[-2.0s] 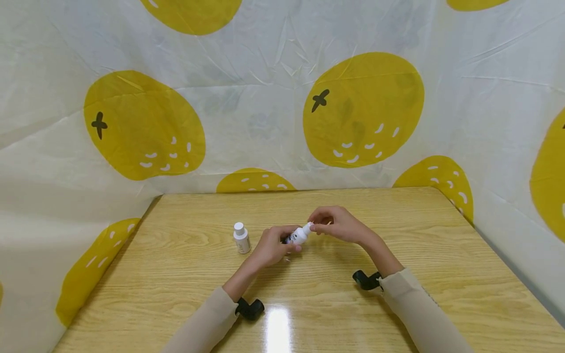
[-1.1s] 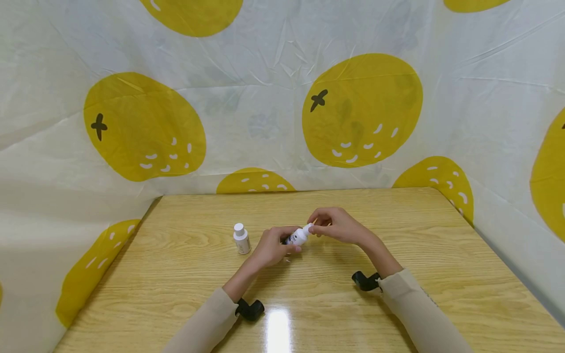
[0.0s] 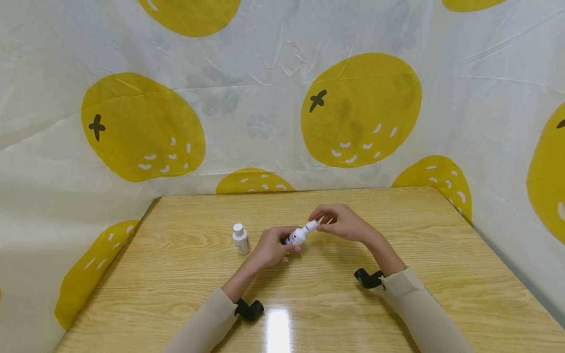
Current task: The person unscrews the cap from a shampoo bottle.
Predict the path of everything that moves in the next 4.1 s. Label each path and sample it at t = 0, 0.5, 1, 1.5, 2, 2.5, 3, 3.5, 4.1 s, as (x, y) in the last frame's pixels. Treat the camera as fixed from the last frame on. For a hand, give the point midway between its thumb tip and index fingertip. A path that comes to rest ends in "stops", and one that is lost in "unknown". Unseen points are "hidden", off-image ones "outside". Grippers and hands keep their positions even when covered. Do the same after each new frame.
small white shampoo bottle: (296, 237) (296, 237) (296, 237) (295, 234) (294, 228) (297, 212) (297, 206) (298, 203) (301, 202)
white bottle cap: (312, 226) (319, 221) (326, 218) (331, 218) stops
left hand: (308, 240) (307, 239) (307, 239) (305, 236) (304, 230) (307, 213) (306, 204) stops
right hand: (318, 226) (325, 222) (333, 219) (338, 218) stops

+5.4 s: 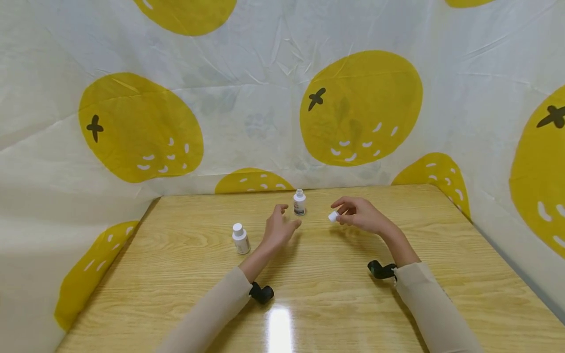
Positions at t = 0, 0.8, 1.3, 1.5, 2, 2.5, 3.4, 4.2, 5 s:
white bottle cap: (334, 216) (328, 211) (326, 207) (324, 205) stops
small white shampoo bottle: (241, 241) (241, 241) (241, 241) (241, 241) (241, 241) (241, 241) (242, 241) (262, 230) (288, 230)
white bottle cap: (237, 228) (237, 228) (237, 228) (237, 228) (237, 228) (238, 228) (239, 228) (267, 220) (296, 222)
left hand: (299, 213) (281, 244) (257, 264) (245, 264) (244, 240) (246, 240) (249, 240) (269, 230) (297, 231)
right hand: (340, 215) (335, 211) (331, 206) (329, 205) (324, 205) (326, 207) (329, 203) (328, 211) (313, 223)

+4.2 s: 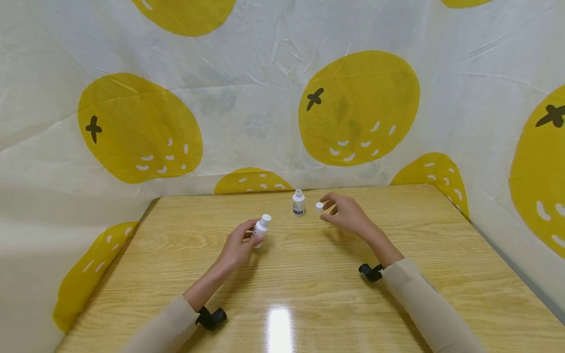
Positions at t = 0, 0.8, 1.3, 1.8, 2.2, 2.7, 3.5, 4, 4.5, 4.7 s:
small white shampoo bottle: (260, 230) (287, 230) (296, 233) (298, 235) stops
white bottle cap: (266, 220) (295, 222) (305, 225) stops
left hand: (268, 230) (295, 231) (305, 234) (309, 234) (310, 235) (310, 236) stops
right hand: (327, 211) (312, 223) (309, 225) (310, 229) stops

